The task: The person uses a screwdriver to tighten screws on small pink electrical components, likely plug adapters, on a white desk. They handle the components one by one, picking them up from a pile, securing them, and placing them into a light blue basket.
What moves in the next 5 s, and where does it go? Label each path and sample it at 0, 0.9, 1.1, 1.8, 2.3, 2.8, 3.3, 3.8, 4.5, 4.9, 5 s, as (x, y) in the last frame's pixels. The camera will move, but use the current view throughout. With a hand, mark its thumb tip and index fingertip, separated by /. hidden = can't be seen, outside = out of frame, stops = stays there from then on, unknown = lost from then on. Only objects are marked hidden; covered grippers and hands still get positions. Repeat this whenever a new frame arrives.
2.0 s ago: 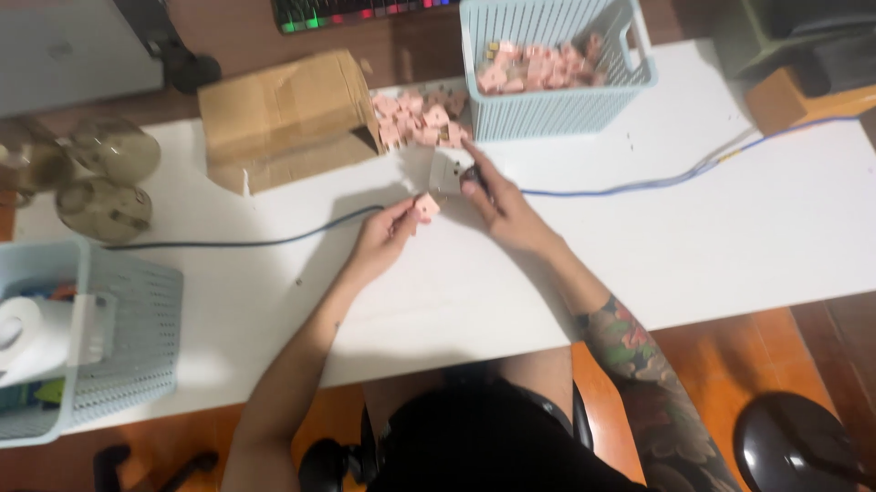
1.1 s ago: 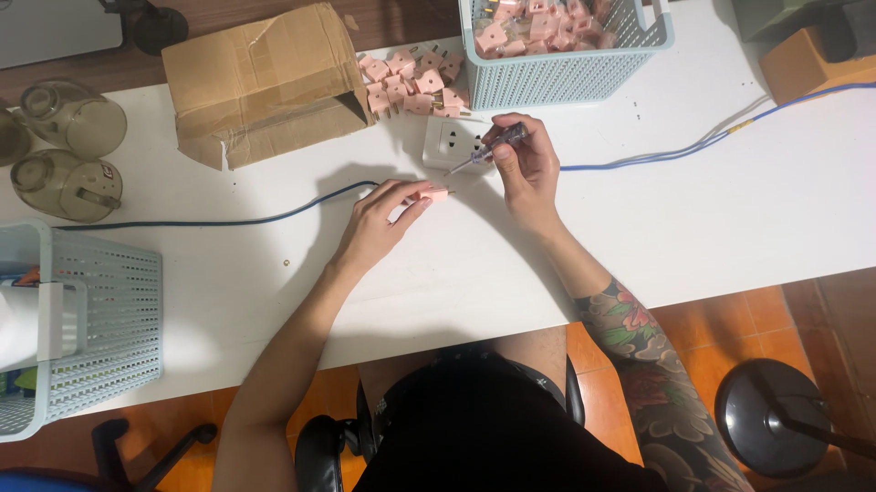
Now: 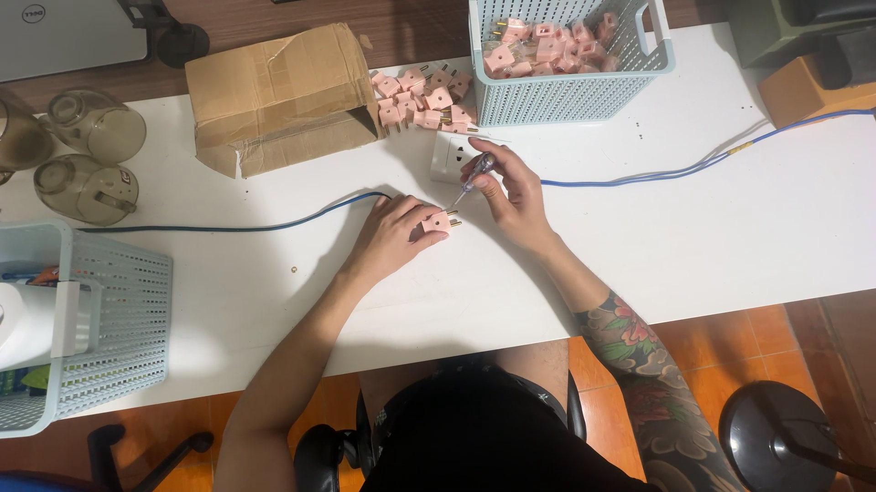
clear-handled screwdriver: (471, 178) (453, 197) (451, 200) (446, 206) (442, 212) (442, 211) (446, 211) (445, 205) (452, 200) (503, 154) (506, 162)
left hand: (444, 237)/(439, 210) (445, 236)/(433, 215) (444, 236)/(432, 215) (446, 236)/(431, 216) (445, 236)/(432, 216) (444, 234)/(434, 214) (446, 235)/(436, 213) (445, 234)/(436, 213) (446, 228)/(433, 212) (433, 208)/(440, 193) (426, 200)/(435, 187)
right hand: (476, 177)/(473, 140) (456, 202)/(448, 178) (455, 203)/(445, 180) (453, 206)/(441, 187) (440, 215)/(430, 198) (444, 208)/(428, 197) (440, 215)/(427, 197) (447, 208)/(436, 188) (459, 199)/(456, 177) (502, 157)/(510, 127) (489, 165)/(496, 131)

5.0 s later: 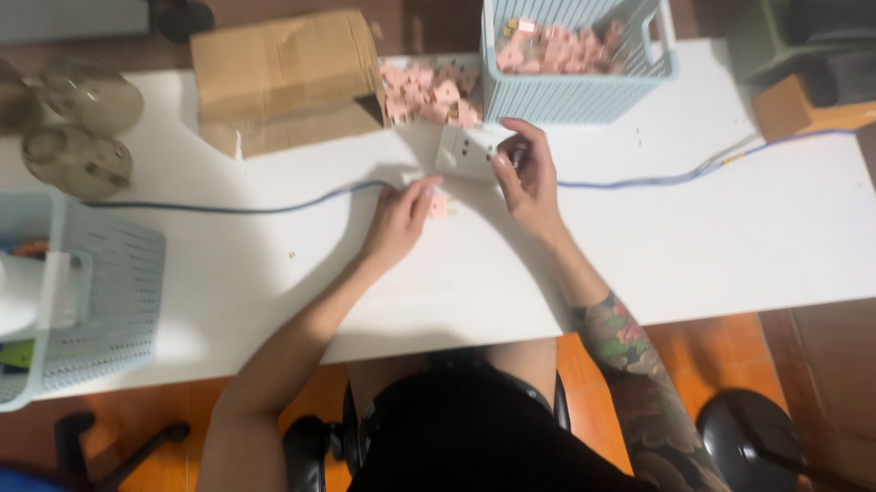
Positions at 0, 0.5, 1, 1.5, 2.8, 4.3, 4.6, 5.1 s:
pink plug body: (439, 206) (400, 175) (437, 210) (444, 228) (440, 228) (445, 220) stops
pink plug cover: (438, 205) (400, 174) (435, 208) (444, 225) (458, 197) hidden hidden hidden
clear-handled screwdriver: (512, 157) (490, 212) (492, 204) (492, 220) (475, 190) (457, 208) (450, 212) (457, 206)
left hand: (428, 193)/(437, 180) (382, 165)/(397, 155) (429, 195)/(429, 190) (449, 237)/(448, 202) (447, 243)/(441, 221) (449, 234)/(433, 220) stops
right hand: (495, 159)/(505, 126) (451, 222)/(444, 220) (436, 226)/(438, 194) (450, 243)/(449, 213) (467, 199)/(457, 181) (460, 211)/(453, 189) (451, 214)/(440, 200) (461, 202)/(444, 187)

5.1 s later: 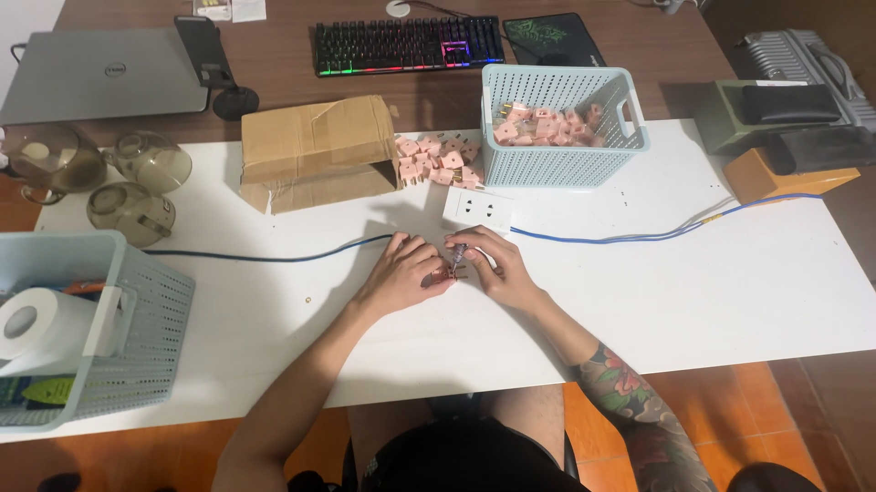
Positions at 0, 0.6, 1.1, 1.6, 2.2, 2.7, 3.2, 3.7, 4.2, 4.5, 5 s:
clear-handled screwdriver: (457, 256) (460, 257) (458, 260) (495, 220) (485, 226) (469, 228) (458, 229) stops
left hand: (454, 283)/(436, 273) (452, 281)/(439, 271) (454, 281)/(440, 271) (432, 263)/(427, 248) (420, 268)/(418, 236) (402, 241)/(394, 243) (439, 292)/(427, 272) (433, 284)/(422, 273) (439, 277)/(426, 262) (441, 269)/(433, 265) (434, 261)/(431, 260)
right hand: (461, 252)/(446, 239) (460, 260)/(451, 243) (458, 260)/(444, 241) (498, 220)/(509, 202) (481, 231)/(495, 220) (479, 242)/(478, 234) (472, 244)/(470, 240) (449, 269)/(454, 262) stops

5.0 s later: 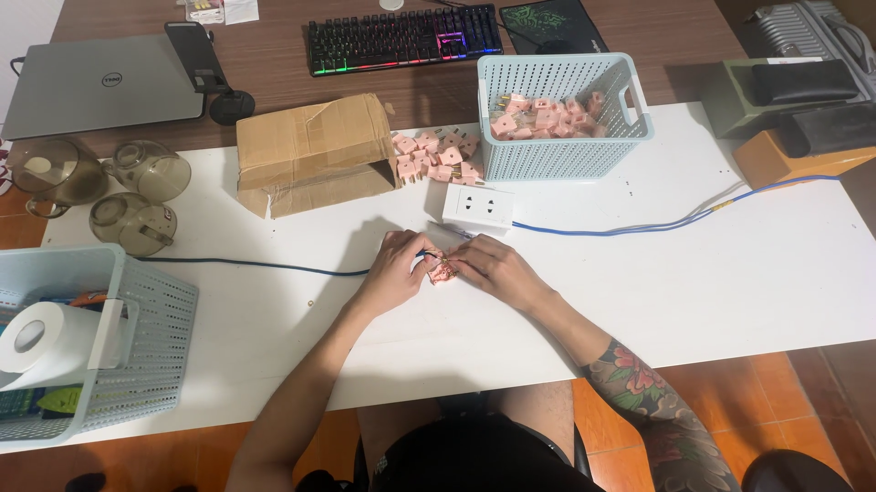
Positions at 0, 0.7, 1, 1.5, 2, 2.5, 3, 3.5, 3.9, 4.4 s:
left hand: (435, 259)/(432, 258) (442, 261)/(428, 256) (428, 245)/(423, 256) (433, 251)/(426, 258) (435, 255)/(428, 262) (440, 285)/(439, 251) (436, 281)/(444, 263) stops
right hand: (451, 267)/(449, 260) (453, 253)/(455, 249) (464, 244)/(462, 240) (460, 251)/(458, 244) (453, 255)/(453, 248) (448, 264)/(450, 256) (450, 266)/(450, 259) stops

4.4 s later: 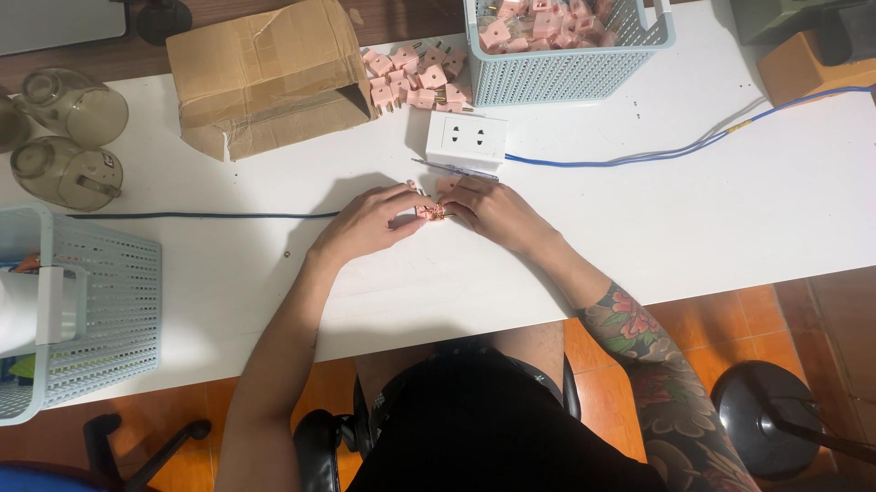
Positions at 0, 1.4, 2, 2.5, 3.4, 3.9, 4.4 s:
right hand: (445, 208)/(440, 202) (448, 212)/(443, 206) (460, 192)/(459, 181) (480, 192)/(479, 182) (478, 179)/(487, 166) (479, 144)/(470, 113) (468, 172)/(455, 148)

